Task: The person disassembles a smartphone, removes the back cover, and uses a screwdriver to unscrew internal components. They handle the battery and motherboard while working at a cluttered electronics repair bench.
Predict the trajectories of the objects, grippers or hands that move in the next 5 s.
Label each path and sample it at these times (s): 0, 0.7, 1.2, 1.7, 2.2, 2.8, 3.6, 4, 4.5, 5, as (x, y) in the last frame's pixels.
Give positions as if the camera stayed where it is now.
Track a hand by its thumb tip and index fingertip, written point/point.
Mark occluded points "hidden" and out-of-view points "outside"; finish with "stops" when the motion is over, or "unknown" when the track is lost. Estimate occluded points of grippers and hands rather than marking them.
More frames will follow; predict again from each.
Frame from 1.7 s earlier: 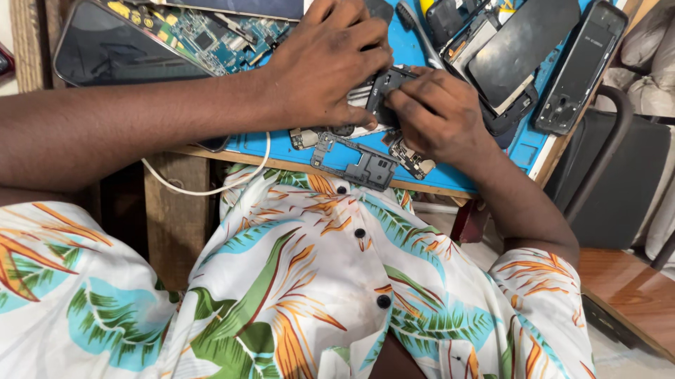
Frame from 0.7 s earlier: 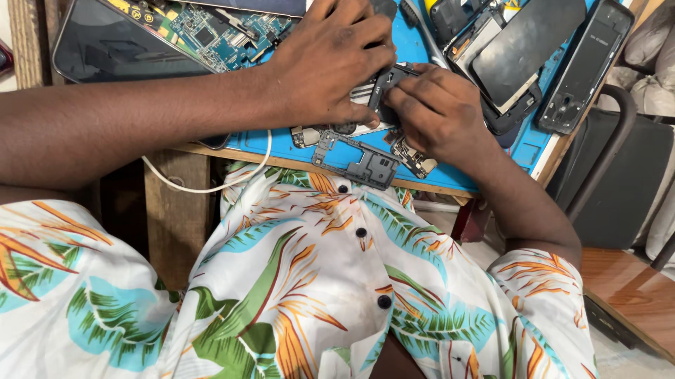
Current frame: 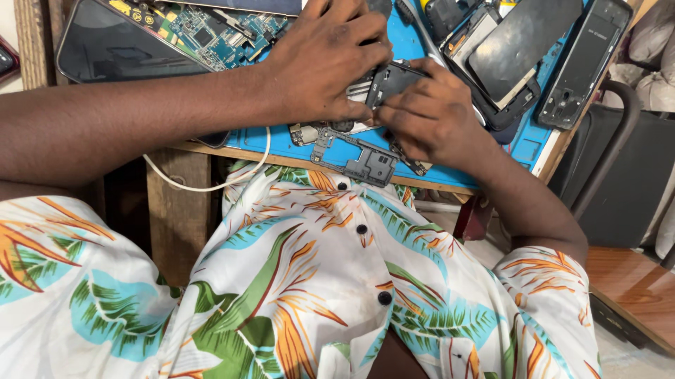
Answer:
black phone frame: (403, 93) (401, 95) (401, 98) (400, 92) (398, 91) (398, 94) (405, 113) (409, 117) (409, 116) (411, 111)
thin metal pry tool: (407, 68) (406, 66) (405, 68) (406, 64) (404, 63) (404, 67) hidden hidden (412, 83) (414, 76)
left hand: (369, 118)/(377, 56) (366, 122)/(381, 51) (364, 120)/(381, 55) (363, 112)/(378, 53) (364, 115)/(377, 54) (363, 119)/(382, 58) (371, 133)/(390, 87) (382, 110)/(386, 89) (378, 95)/(389, 79) (389, 78)/(375, 63)
right hand: (397, 125)/(383, 113) (398, 111)/(385, 97) (396, 105)/(388, 95) (394, 121)/(381, 102) (394, 109)/(383, 95) (391, 107)/(389, 99) (396, 107)/(400, 95) (398, 108)/(404, 95) (420, 91)/(425, 85) (419, 93)/(427, 90)

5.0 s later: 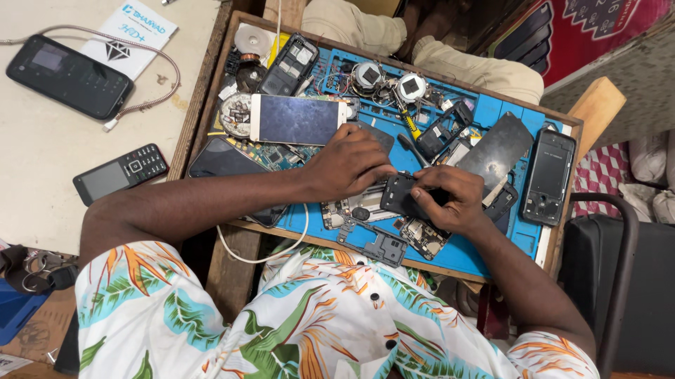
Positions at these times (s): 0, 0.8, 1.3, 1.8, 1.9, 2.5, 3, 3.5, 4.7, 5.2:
left hand: (389, 177)/(380, 169) (388, 197)/(376, 184) (384, 212)/(396, 176) (383, 217)/(391, 170) (379, 213)/(388, 170) (381, 213)/(385, 172) stops
right hand: (415, 188)/(420, 185) (412, 187)/(416, 179) (414, 181)/(420, 174) (409, 191)/(411, 185) (408, 190)/(408, 183) (401, 185)/(402, 178) (400, 187)/(403, 180) (399, 181)/(401, 178) (397, 186)/(405, 181) (395, 180)/(402, 173)

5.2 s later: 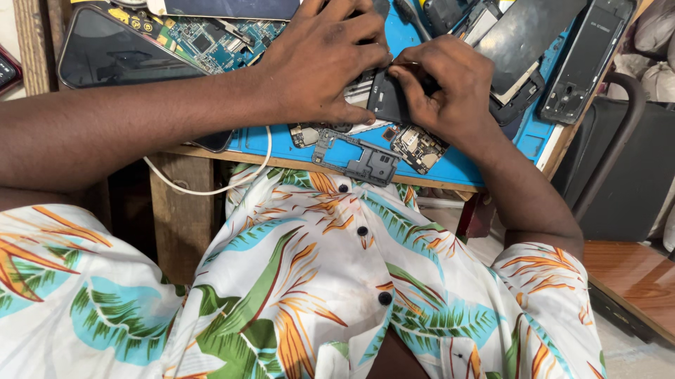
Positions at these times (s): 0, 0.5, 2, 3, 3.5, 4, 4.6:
right hand: (392, 70)/(404, 58) (393, 72)/(406, 65) (398, 77)/(401, 69) (401, 94)/(395, 84) (404, 91)/(398, 81) (398, 97)/(393, 89) (399, 97)/(394, 89)

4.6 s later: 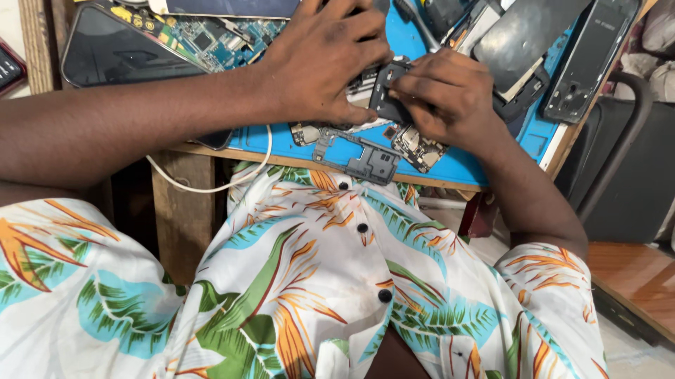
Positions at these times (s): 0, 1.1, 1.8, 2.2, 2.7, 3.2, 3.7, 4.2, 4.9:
right hand: (400, 94)/(396, 86) (401, 105)/(392, 100) (403, 93)/(395, 86) (404, 93)/(395, 84) (405, 115)/(393, 106) (407, 115)/(394, 101) (403, 116)/(389, 96) (407, 131)/(394, 108) (408, 112)/(393, 98)

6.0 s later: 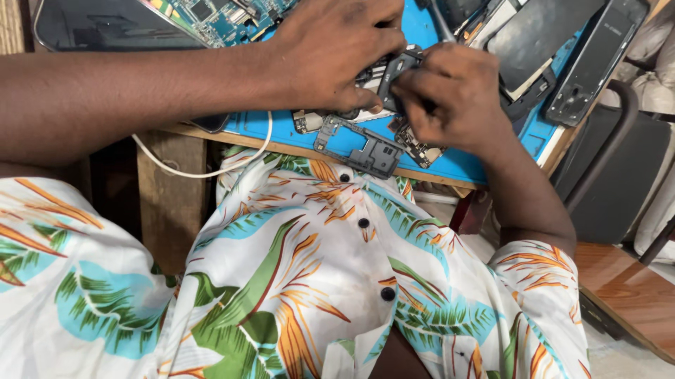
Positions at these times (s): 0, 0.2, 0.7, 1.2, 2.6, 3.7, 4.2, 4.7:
black phone frame: (409, 91) (411, 92) (413, 92) (409, 91) (410, 91) (429, 99) (435, 90) (439, 89)
thin metal pry tool: hidden hidden hidden hidden hidden (417, 53) (449, 18) (468, 43)
left hand: (372, 110)/(385, 52) (374, 111)/(389, 52) (372, 112)/(386, 55) (373, 114)/(384, 53) (375, 114)/(386, 50) (397, 102)/(391, 57) (408, 40)/(382, 36) (383, 115)/(406, 41)
right hand: (409, 89)/(406, 81) (409, 71)/(411, 66) (411, 78)/(412, 75) (413, 87)/(403, 74) (415, 69)/(404, 62) (423, 55)/(429, 48) (465, 42)/(460, 28) (478, 51)/(488, 47)

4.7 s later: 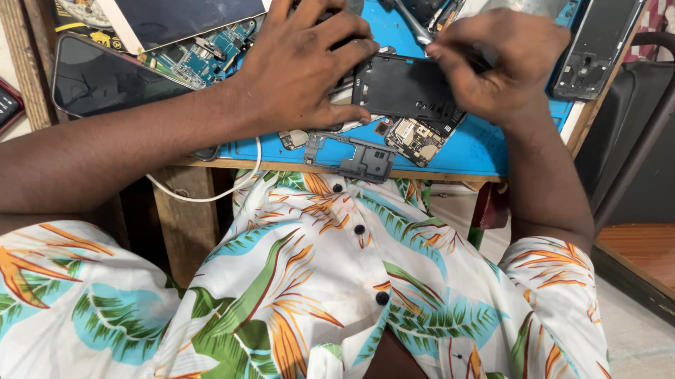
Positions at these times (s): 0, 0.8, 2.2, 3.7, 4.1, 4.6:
black phone frame: (407, 88) (393, 103) (384, 109) (392, 105) (384, 101) (379, 102)
right hand: (437, 45)/(442, 41) (383, 75)/(381, 66) (374, 88)/(372, 72) (379, 70)/(381, 61) (385, 76)/(370, 63) (384, 77)/(369, 64)

